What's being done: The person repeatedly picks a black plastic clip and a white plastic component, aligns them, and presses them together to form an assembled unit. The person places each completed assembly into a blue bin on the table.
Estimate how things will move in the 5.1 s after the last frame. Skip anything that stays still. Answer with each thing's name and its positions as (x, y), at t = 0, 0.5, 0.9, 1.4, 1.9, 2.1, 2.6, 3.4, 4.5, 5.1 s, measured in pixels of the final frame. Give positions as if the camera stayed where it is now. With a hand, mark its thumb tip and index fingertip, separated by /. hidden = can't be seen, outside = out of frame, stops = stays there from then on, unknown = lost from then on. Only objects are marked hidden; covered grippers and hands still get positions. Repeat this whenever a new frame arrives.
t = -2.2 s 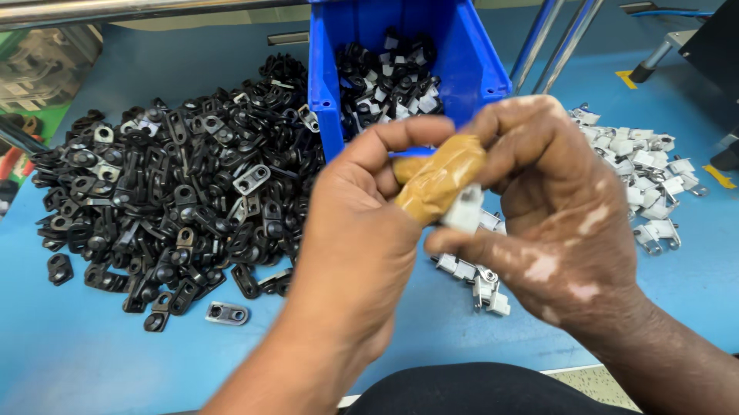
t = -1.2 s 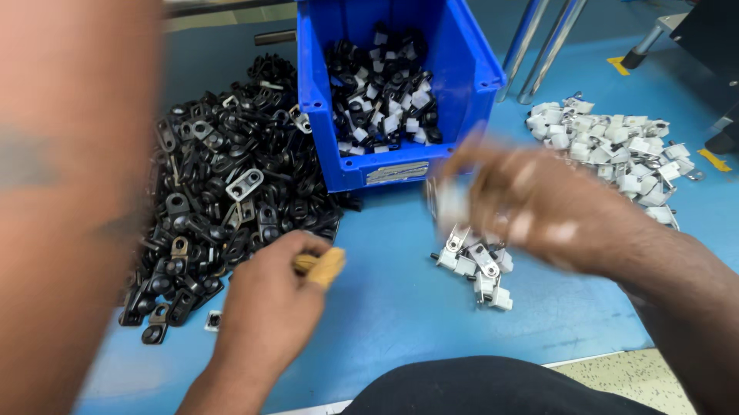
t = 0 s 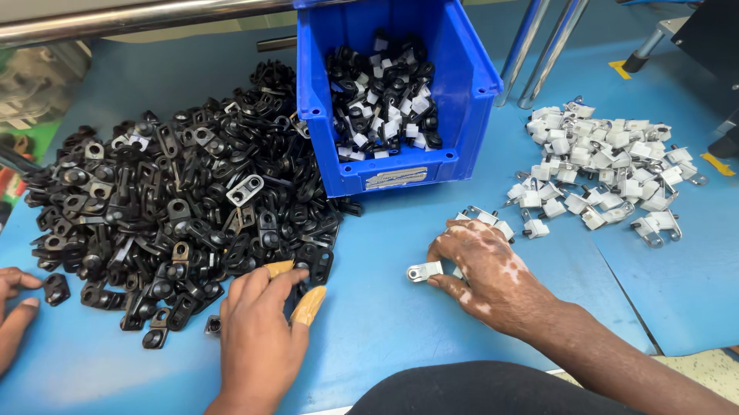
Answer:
black plastic clip: (312, 263) (335, 269) (383, 224) (393, 230) (412, 219) (403, 214) (441, 216) (433, 179) (441, 141) (420, 173)
white plastic component with metal tab: (425, 272) (438, 223) (454, 215) (457, 196) (444, 193) (439, 208) (437, 179) (449, 175) (484, 136) (436, 188)
left hand: (306, 309)/(303, 272) (337, 283)/(334, 257) (356, 243)/(366, 212) (360, 210)/(386, 209) (378, 200)/(414, 212) (382, 192)/(420, 210) (413, 211)/(421, 169) (426, 167)/(413, 150) (405, 161)/(387, 127) (388, 193)/(389, 133)
right hand: (433, 285)/(435, 269) (445, 227)/(436, 224) (468, 194)/(435, 187) (462, 213)/(447, 183) (453, 214)/(442, 185) (452, 224)/(435, 193) (442, 192)/(432, 173) (449, 192)/(467, 149) (447, 155)/(452, 132) (426, 229)/(447, 176)

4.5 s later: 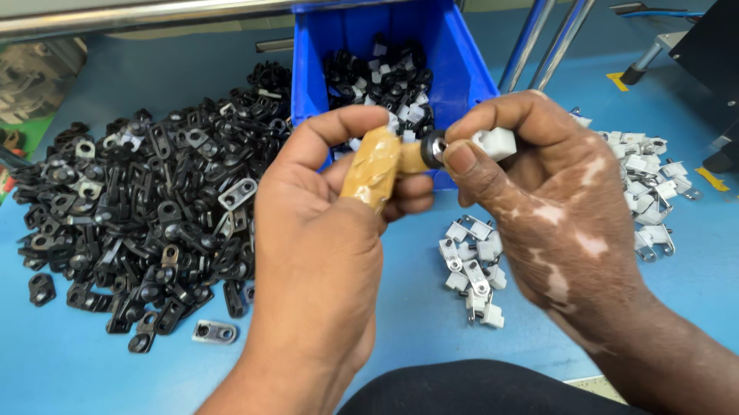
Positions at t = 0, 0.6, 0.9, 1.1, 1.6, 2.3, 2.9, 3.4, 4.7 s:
black plastic clip: (441, 148) (419, 180) (445, 185) (447, 183) (455, 190) (443, 125) hidden hidden hidden
white plastic component with metal tab: (485, 145) (436, 196) (448, 211) (454, 196) (456, 205) (421, 134) hidden hidden hidden
left hand: (405, 167)/(387, 132) (387, 199)/(390, 139) (415, 181)/(420, 149) (406, 183)/(417, 145) (417, 187)/(434, 178) (320, 323)/(305, 294) (279, 334)/(279, 301) (280, 329)/(266, 307) (277, 333)/(266, 305)
right hand: (448, 163)/(453, 140) (424, 237)/(448, 184) (408, 252)/(462, 173) (423, 245)/(483, 150) (432, 245)/(480, 151) (443, 200)/(455, 138) (441, 268)/(442, 237) (435, 263)/(429, 242) (437, 249)/(444, 235)

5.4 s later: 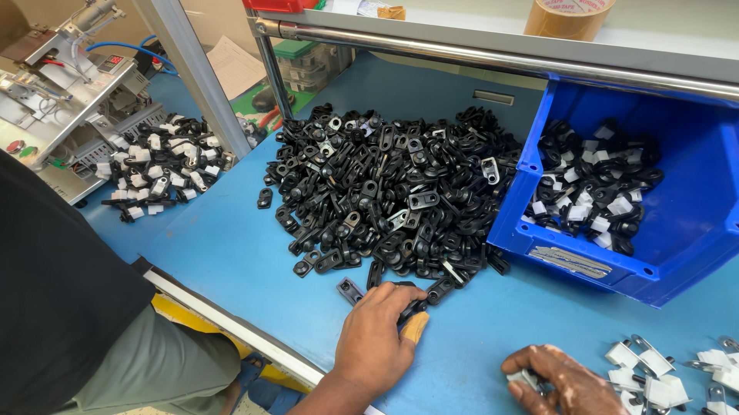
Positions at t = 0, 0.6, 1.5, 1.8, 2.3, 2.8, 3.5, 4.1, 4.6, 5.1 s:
black plastic clip: (412, 309) (412, 309) (412, 309) (412, 309) (412, 309) (412, 309) (410, 318) (419, 315) (475, 339) (533, 313)
white plastic component with metal tab: (522, 379) (520, 381) (524, 388) (522, 389) (524, 389) (527, 388) (524, 385) (529, 392) (555, 380) (639, 340)
left hand: (416, 328)/(421, 299) (418, 327)/(422, 299) (427, 323)/(425, 297) (427, 325)/(427, 299) (430, 328)/(429, 301) (430, 328)/(429, 301) (410, 332)/(427, 306) (412, 329)/(440, 301) (469, 347)/(486, 314) (530, 318)/(549, 290)
right hand: (510, 383)/(509, 371) (503, 385)/(505, 372) (509, 394)/(508, 375) (512, 390)/(514, 371) (515, 390)/(513, 372) (512, 393)/(509, 376) (511, 393)/(511, 374) (518, 390)/(511, 372) (549, 389)/(541, 372) (662, 344)/(624, 315)

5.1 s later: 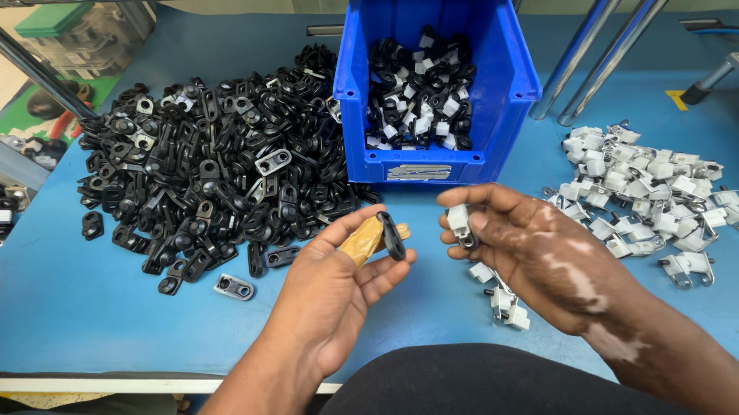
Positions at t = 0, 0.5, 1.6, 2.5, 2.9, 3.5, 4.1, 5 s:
black plastic clip: (391, 235) (416, 228) (433, 203) (463, 173) (495, 148) (511, 148) (493, 163) (468, 183)
white plastic component with metal tab: (460, 224) (455, 201) (462, 199) (484, 165) (510, 157) (567, 137) (512, 169) (479, 203)
left hand: (372, 245)/(384, 211) (390, 218)/(410, 219) (406, 194)/(436, 207) (437, 178)/(445, 149) (470, 161)/(470, 133) (472, 146)/(465, 121) (446, 169)/(445, 118) (450, 163)/(452, 131)
right hand: (472, 219)/(447, 207) (466, 210)/(447, 185) (479, 209)/(457, 180) (484, 183)/(500, 128) (507, 181)/(544, 135) (546, 161)/(577, 113) (478, 186)/(493, 145) (447, 251)/(499, 184)

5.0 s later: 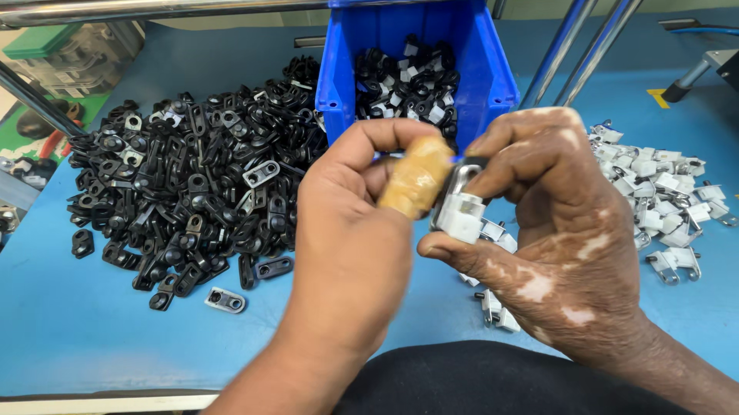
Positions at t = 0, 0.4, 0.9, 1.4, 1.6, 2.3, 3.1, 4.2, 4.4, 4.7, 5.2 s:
black plastic clip: (453, 190) (479, 184) (440, 263) hidden hidden hidden hidden hidden hidden hidden hidden
white plastic component with metal tab: (462, 210) (484, 202) (447, 269) hidden hidden hidden hidden hidden hidden hidden hidden
glossy black plastic clip: (225, 301) (225, 301) (225, 301) (225, 301) (234, 304) (334, 256) (360, 256) (365, 244) (374, 249) (374, 251) (368, 257)
white plastic component with metal tab: (472, 232) (472, 232) (472, 232) (472, 232) (472, 232) (467, 237) (424, 220) (416, 223) stops
left hand: (433, 171)/(434, 140) (442, 183)/(443, 142) (407, 269)/(414, 255) (221, 308)/(198, 284) (247, 307)/(226, 296) (319, 277)/(330, 235) (359, 246)/(374, 245) (367, 250)/(379, 225) (371, 254)/(381, 227) (371, 259)/(382, 230) (366, 272)/(380, 230)
right hand: (432, 258)/(480, 191) (445, 250)/(526, 165) (421, 282)/(412, 221) (501, 224)/(511, 195) (492, 238)/(507, 215) (457, 250)/(461, 233) (424, 241)/(421, 218) stops

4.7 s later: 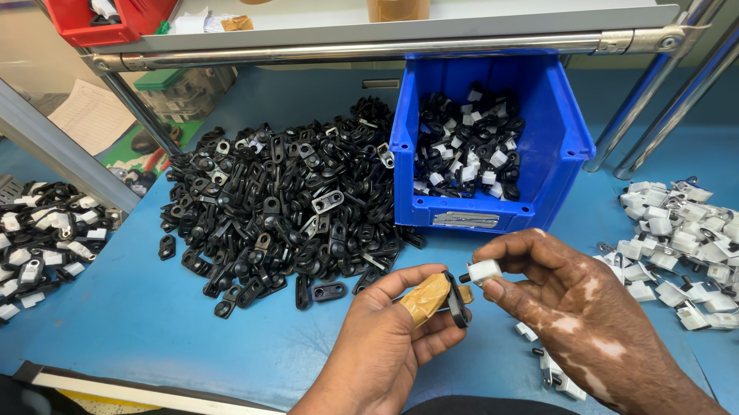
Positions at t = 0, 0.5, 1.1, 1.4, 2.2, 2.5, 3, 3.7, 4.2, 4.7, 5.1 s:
glossy black plastic clip: (456, 300) (453, 304) (452, 306) (456, 305) (453, 310) (452, 308) (455, 302) (452, 297) (471, 263) (481, 251) (510, 275)
white plastic component with metal tab: (483, 271) (479, 274) (476, 273) (475, 274) (474, 277) (474, 276) (482, 273) (484, 273) (514, 240) (509, 249) (515, 244)
left hand: (431, 301)/(443, 273) (426, 313)/(442, 274) (428, 312)/(445, 277) (431, 316)/(448, 277) (427, 324)/(447, 281) (429, 314)/(449, 281) (423, 323)/(451, 278) (421, 308)/(447, 274) (441, 245)/(464, 247) (453, 237)/(483, 255) (492, 254)/(501, 231)
right hand: (488, 289)/(488, 263) (485, 291)/(484, 264) (486, 290)/(483, 263) (485, 292)/(482, 265) (481, 295)/(482, 269) (483, 295)/(482, 268) (489, 293)/(489, 266) (492, 292)/(495, 267) (517, 262)/(518, 231) (518, 265)/(510, 235) (516, 257)/(508, 231)

